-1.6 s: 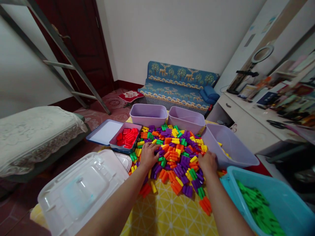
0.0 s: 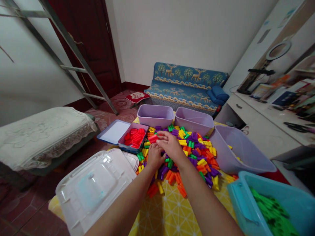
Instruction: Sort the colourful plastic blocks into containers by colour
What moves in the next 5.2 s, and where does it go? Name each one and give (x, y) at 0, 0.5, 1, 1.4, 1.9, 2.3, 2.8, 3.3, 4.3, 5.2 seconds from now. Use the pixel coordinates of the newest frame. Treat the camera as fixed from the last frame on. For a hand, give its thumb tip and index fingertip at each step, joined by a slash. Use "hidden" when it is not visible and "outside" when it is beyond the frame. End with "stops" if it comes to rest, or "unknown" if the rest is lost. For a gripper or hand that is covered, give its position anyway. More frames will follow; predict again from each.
right hand: (157, 141)/(157, 135) (174, 156)/(174, 146) (174, 169)/(173, 160) (186, 165)/(185, 155) (178, 165)/(179, 155) (177, 163)/(177, 153) (181, 160)/(182, 152) (179, 157)/(175, 159) (175, 154)/(174, 153) (161, 146)/(159, 141)

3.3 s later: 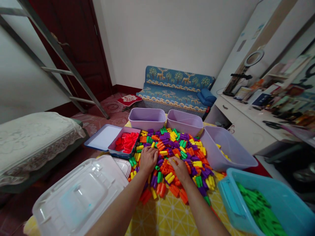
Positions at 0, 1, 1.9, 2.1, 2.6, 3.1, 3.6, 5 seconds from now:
right hand: (171, 159)/(168, 162) (167, 157)/(166, 155) (153, 150)/(151, 144) (157, 152)/(153, 146) (160, 152)/(157, 148) (165, 157)/(166, 153) (169, 153)/(170, 154) (165, 157)/(165, 156)

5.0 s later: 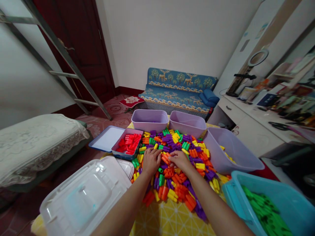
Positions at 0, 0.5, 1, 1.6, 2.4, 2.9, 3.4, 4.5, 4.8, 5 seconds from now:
orange plastic block: (166, 158) (165, 153) (165, 156) (157, 128) (155, 134) stops
orange plastic block: hidden hidden hidden hidden (156, 143) (156, 143) hidden (153, 145) (156, 147) (156, 149)
left hand: (160, 154)/(163, 150) (160, 154)/(163, 150) (160, 154)/(163, 151) (160, 154)/(163, 150) (159, 154)/(161, 155) (161, 155)/(162, 152) (151, 144)/(154, 138) (151, 148)/(154, 142) (153, 151)/(156, 146) (153, 151)/(156, 146)
right hand: (168, 158)/(168, 158) (168, 153)/(167, 152) (168, 155)/(168, 153) (168, 143)/(168, 140) (172, 165)/(168, 158) (171, 164)/(167, 159) (171, 165)/(168, 160) (173, 164)/(170, 158) (181, 153)/(178, 146) (181, 150)/(184, 142)

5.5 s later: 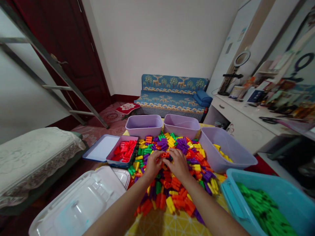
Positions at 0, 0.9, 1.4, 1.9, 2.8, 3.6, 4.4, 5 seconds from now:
orange plastic block: (165, 155) (185, 122) hidden hidden hidden hidden hidden hidden
purple plastic block: hidden hidden hidden hidden hidden (155, 162) (145, 124) hidden
left hand: (162, 157)/(165, 153) (165, 163)/(163, 154) (165, 163)/(163, 154) (164, 163)/(161, 152) (162, 162)/(163, 153) (160, 160)/(160, 156) (146, 124)/(141, 121) (149, 148)/(152, 137)
right hand: (165, 158)/(166, 152) (184, 125)/(184, 123) (178, 146)/(178, 139) (172, 154)/(168, 149) (164, 169)/(161, 159) (169, 159)/(170, 149) stops

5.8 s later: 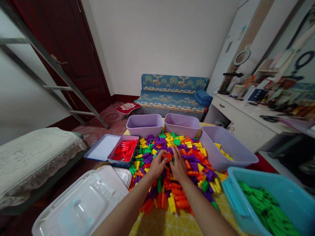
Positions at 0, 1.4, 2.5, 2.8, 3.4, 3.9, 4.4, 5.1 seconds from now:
yellow plastic block: hidden hidden hidden hidden hidden (177, 155) (223, 143) hidden
left hand: (166, 158)/(168, 154) (162, 161)/(163, 151) stops
right hand: (172, 160)/(171, 147) (183, 148)/(180, 147) (182, 153)/(183, 153) (178, 151)/(176, 146) (169, 149)/(166, 143) (174, 153)/(173, 151) (214, 142)/(219, 146) (184, 156)/(184, 152)

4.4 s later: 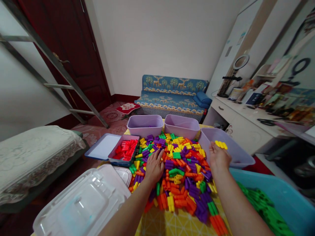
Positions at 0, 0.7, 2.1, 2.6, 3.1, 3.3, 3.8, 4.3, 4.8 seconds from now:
left hand: (162, 161)/(164, 150) (162, 161)/(164, 150) (162, 161)/(164, 157) (162, 161)/(164, 156) (162, 161)/(164, 155) (163, 162)/(164, 157) (160, 158)/(162, 158) (159, 162)/(162, 153) (158, 161)/(162, 156)
right hand: (212, 143)/(218, 147) (184, 156)/(184, 153) (167, 161)/(169, 154) (171, 163)/(170, 155) (170, 163)/(170, 158) (170, 163)/(169, 155) stops

